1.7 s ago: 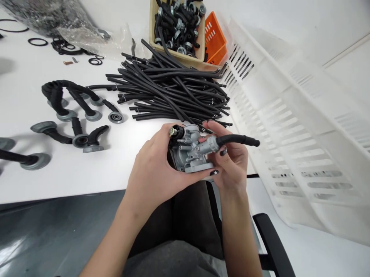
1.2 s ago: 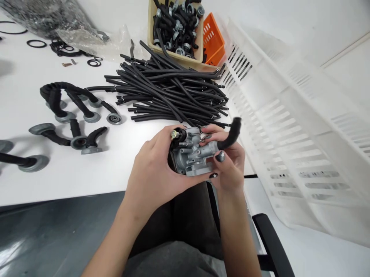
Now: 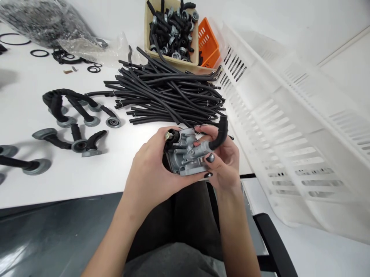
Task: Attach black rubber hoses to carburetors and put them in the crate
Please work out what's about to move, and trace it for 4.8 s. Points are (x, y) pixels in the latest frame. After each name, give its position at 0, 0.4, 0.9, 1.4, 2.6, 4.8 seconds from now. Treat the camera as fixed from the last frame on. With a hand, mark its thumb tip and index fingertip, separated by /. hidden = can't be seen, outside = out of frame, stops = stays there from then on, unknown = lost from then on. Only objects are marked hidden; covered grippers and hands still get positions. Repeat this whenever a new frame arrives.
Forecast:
grey metal carburetor: (185, 153) (186, 153) (185, 153) (186, 152) (181, 156) (151, 150)
metal cap with short black rubber elbow: (217, 141) (221, 143) (225, 147) (225, 147) (209, 150) (147, 110)
left hand: (201, 167)/(183, 134) (203, 168)/(185, 134) (202, 168)/(184, 133) (203, 168)/(185, 133) (189, 172)/(181, 135) (156, 155)/(142, 130)
right hand: (203, 155)/(203, 132) (202, 158)/(199, 145) (202, 155)/(205, 143) (207, 153)/(200, 141) (206, 103)/(201, 94) unknown

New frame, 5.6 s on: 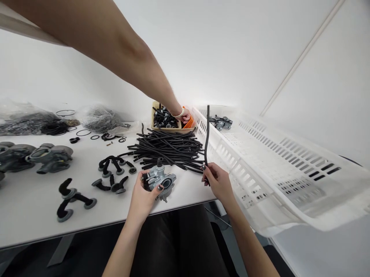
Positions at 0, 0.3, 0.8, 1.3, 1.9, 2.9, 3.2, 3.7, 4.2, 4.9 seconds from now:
grey metal carburetor: (160, 182) (159, 182) (159, 180) (159, 178) (155, 178) (157, 179) (158, 183) (159, 184) (161, 187) (162, 190)
long black rubber hose: (207, 142) (219, 156) (233, 179) (204, 220) (198, 222) (217, 201) (200, 171) (186, 167) (176, 173) (183, 178)
left hand: (163, 182)/(153, 173) (161, 181)/(153, 173) (162, 179)/(151, 172) (165, 178)/(150, 173) (164, 177)/(146, 174) (160, 174)/(150, 174) (155, 176)/(153, 175) (156, 179)/(156, 176) (135, 181)/(156, 177) (146, 172)/(158, 176)
right hand: (204, 165)/(203, 172) (206, 175)/(202, 168) (181, 187)/(182, 186) (175, 197)/(174, 200) (174, 196)/(173, 200) (176, 192)/(175, 192) (174, 183)/(174, 184) (168, 183)/(176, 179) (172, 188)/(176, 170) (172, 188)/(187, 182)

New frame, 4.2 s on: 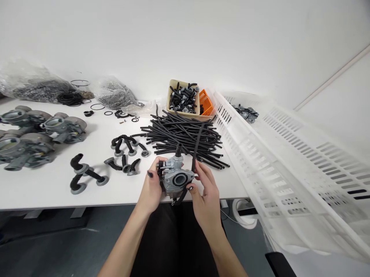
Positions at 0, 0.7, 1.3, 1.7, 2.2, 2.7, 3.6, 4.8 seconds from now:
grey metal carburetor: (176, 177) (177, 180) (177, 187) (177, 187) (177, 171) (176, 168) (173, 168) (172, 177)
metal cap with short black rubber elbow: (179, 152) (183, 154) (185, 162) (185, 162) (178, 148) (179, 149) (176, 148) (172, 149)
long black rubber hose: (194, 164) (200, 171) (179, 164) (165, 173) (176, 188) (182, 188) (182, 183) (183, 167)
left hand: (149, 167)/(169, 164) (160, 158)/(172, 164) (165, 161)/(175, 170) (167, 158)/(177, 171) (169, 158)/(166, 163) (171, 159)/(164, 164) (168, 159)/(161, 164) (157, 156)/(165, 162)
right hand: (188, 180)/(194, 160) (188, 180)/(204, 175) (184, 201)/(184, 169) (190, 208)/(193, 146) (206, 186)/(202, 183) (195, 192)/(186, 192) (192, 184)/(188, 187) (189, 156)/(186, 140)

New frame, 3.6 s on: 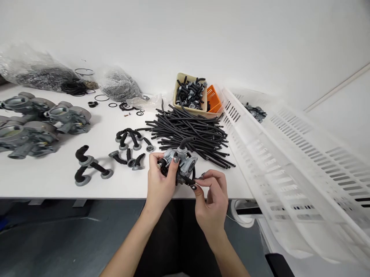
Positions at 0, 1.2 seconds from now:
grey metal carburetor: (180, 165) (179, 175)
long black rubber hose: (188, 181) (191, 164)
left hand: (175, 156)/(167, 160) (165, 151)/(172, 159)
right hand: (199, 183)/(196, 185) (200, 154)/(196, 137)

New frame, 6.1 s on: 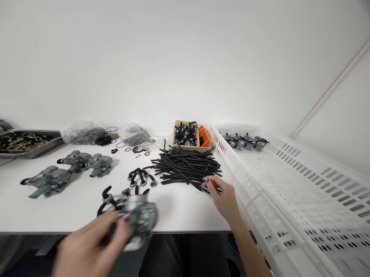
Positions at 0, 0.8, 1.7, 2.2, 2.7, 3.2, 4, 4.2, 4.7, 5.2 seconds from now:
metal cap with short black rubber elbow: hidden hidden (200, 166) (203, 187) (208, 187) (210, 186) (210, 185) (210, 186) (210, 186) (206, 185)
grey metal carburetor: hidden hidden (184, 201) (187, 199) (193, 198) stops
right hand: (207, 180)/(203, 182) (187, 128)/(184, 127) (198, 165)/(200, 161) (200, 187)/(197, 185) (205, 187)/(202, 185) (207, 187)/(204, 184) (205, 187)/(205, 187) (204, 186)/(203, 185) (203, 188)/(202, 186) (205, 190)/(202, 185)

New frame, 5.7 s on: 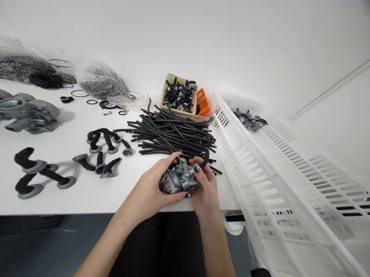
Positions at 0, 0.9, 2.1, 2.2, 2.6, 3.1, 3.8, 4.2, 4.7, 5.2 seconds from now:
right hand: (195, 166)/(195, 160) (196, 166)/(193, 158) (195, 167)/(193, 162) (196, 167)/(194, 165) (198, 169)/(198, 163) (196, 167)/(194, 164) (194, 168)/(192, 161) (197, 168)/(197, 169) (194, 168)/(192, 162) (198, 170)/(195, 165)

